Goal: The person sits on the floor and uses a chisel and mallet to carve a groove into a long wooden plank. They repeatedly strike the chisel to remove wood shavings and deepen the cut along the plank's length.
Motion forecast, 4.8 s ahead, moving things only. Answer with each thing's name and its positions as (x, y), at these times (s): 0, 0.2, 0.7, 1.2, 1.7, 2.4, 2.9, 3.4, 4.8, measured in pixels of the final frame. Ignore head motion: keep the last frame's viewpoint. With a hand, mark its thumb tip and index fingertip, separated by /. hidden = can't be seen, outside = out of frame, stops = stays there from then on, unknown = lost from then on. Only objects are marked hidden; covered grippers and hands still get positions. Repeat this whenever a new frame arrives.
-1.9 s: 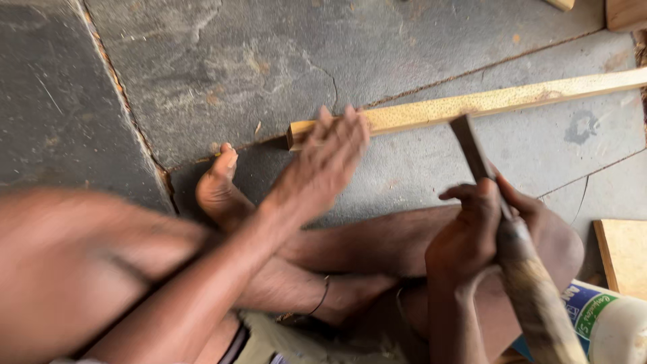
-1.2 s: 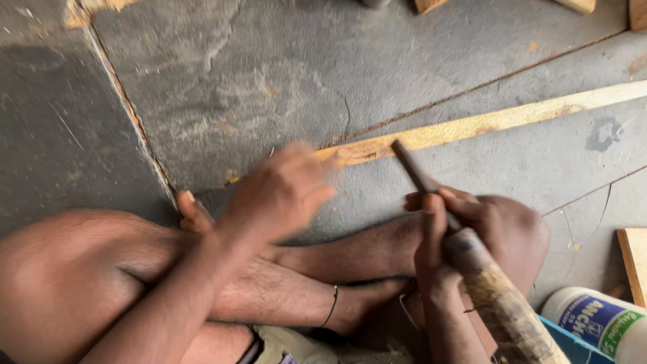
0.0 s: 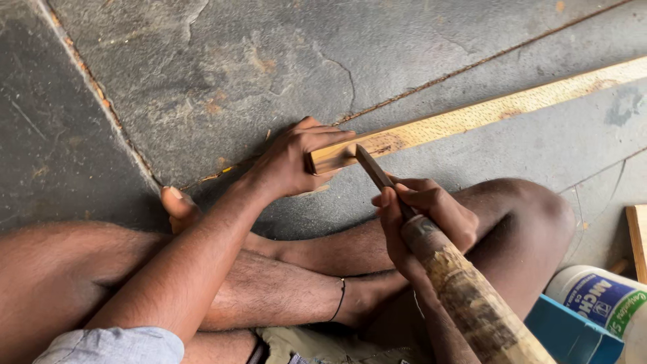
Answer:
wooden-handled chisel: (441, 258) (454, 256) (468, 272) (445, 251) (445, 249) (457, 247) (444, 251) (441, 250) (451, 246)
right hand: (387, 180)/(397, 193) (416, 188)/(426, 196) (416, 185)/(426, 187) (395, 179)/(409, 183) (393, 181)/(406, 177) (404, 177)/(419, 171) (393, 175)/(400, 182) (395, 178)/(403, 184) (411, 172)/(421, 171)

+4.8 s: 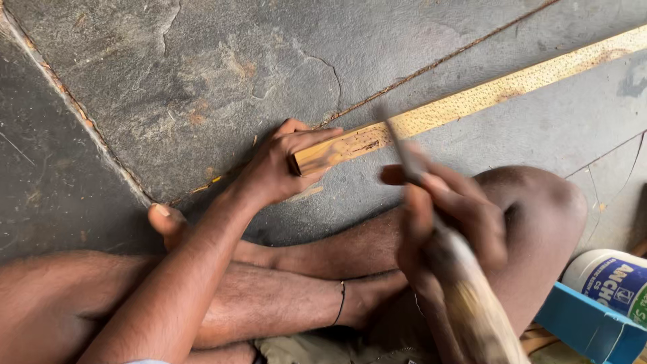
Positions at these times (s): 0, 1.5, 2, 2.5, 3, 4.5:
wooden-handled chisel: (450, 253) (444, 255) (465, 278) (442, 258) (427, 259) (429, 253)
right hand: (404, 175)/(415, 173) (398, 181)/(413, 183) (417, 194)/(432, 193) (404, 195)/(418, 193) (381, 186)/(390, 187) (393, 183)/(408, 185)

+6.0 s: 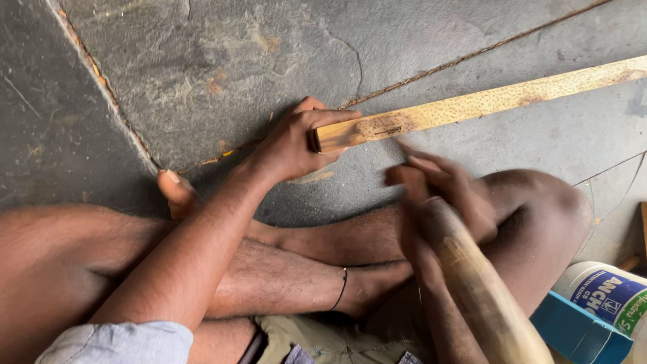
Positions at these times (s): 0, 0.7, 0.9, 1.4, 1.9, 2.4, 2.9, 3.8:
wooden-handled chisel: (457, 251) (459, 251) (452, 245) (471, 262) (469, 263) (426, 261) (427, 256) (444, 250)
long wooden plank: (491, 101) (487, 101) (488, 100) (480, 98) (486, 111) (486, 115) (487, 113) (484, 108)
left hand: (339, 156)/(352, 119) (340, 158)/(352, 122) (339, 161)/(353, 122) (342, 154)/(349, 121) (350, 166)/(355, 134) (347, 174)/(359, 136) (344, 174)/(357, 139) (346, 165)/(358, 133)
right hand: (420, 174)/(432, 176) (415, 183)/(425, 180) (415, 178)/(425, 178) (421, 191)/(434, 194) (436, 212)/(456, 213) (396, 207)/(407, 205) (384, 194)/(397, 196) (404, 188)/(420, 186)

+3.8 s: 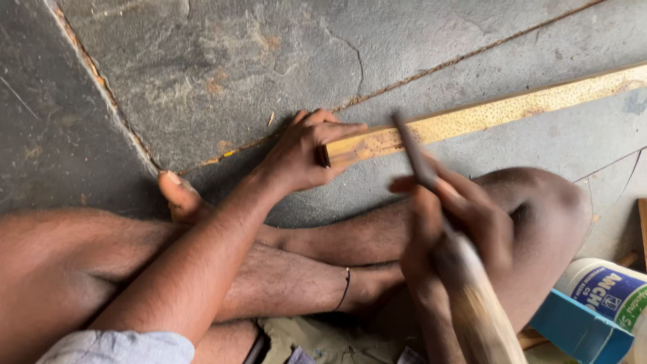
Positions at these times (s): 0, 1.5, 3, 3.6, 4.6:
wooden-handled chisel: (456, 255) (440, 254) (448, 244) (438, 244) (462, 253)
right hand: (417, 190)/(433, 190) (404, 194)/(417, 198) (413, 177)/(426, 174) (402, 174)/(417, 173) (427, 188)/(438, 182)

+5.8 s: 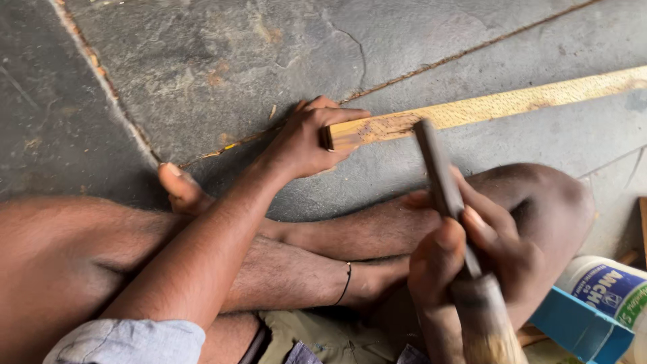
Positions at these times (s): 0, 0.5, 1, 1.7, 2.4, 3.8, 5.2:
wooden-handled chisel: (471, 273) (437, 251) (436, 246) (445, 240) (438, 242) (475, 263) (455, 250)
left hand: (351, 148)/(365, 115) (353, 147)/(368, 116) (353, 149)/(366, 120) (350, 150)/(368, 118) (356, 147)/(359, 128) (356, 147)/(365, 115) (346, 148)/(361, 116)
right hand: (415, 192)/(429, 186) (393, 173)/(406, 169) (389, 169)/(402, 171) (395, 164)/(410, 171) (385, 163)/(399, 161) (442, 197)/(438, 182) (418, 177)/(418, 176)

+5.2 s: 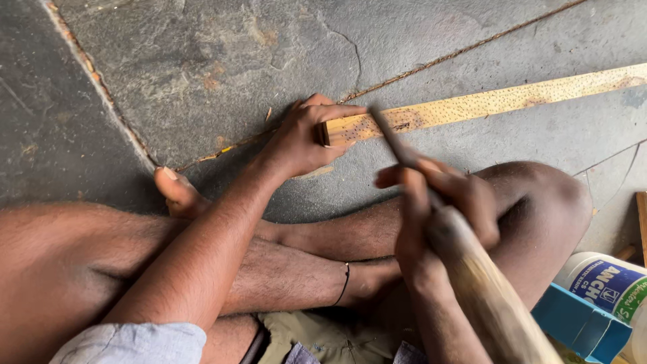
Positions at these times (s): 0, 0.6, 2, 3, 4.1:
wooden-handled chisel: (455, 245) (448, 238) (448, 246) (431, 239) (434, 235)
left hand: (346, 147)/(360, 115) (351, 144)/(365, 115) (353, 145)/(367, 109) (354, 146)/(370, 112) (356, 136)/(366, 118)
right hand: (418, 173)/(418, 172) (403, 164)/(417, 164) (408, 188)/(421, 186) (380, 168)/(395, 175) (384, 158)/(398, 162)

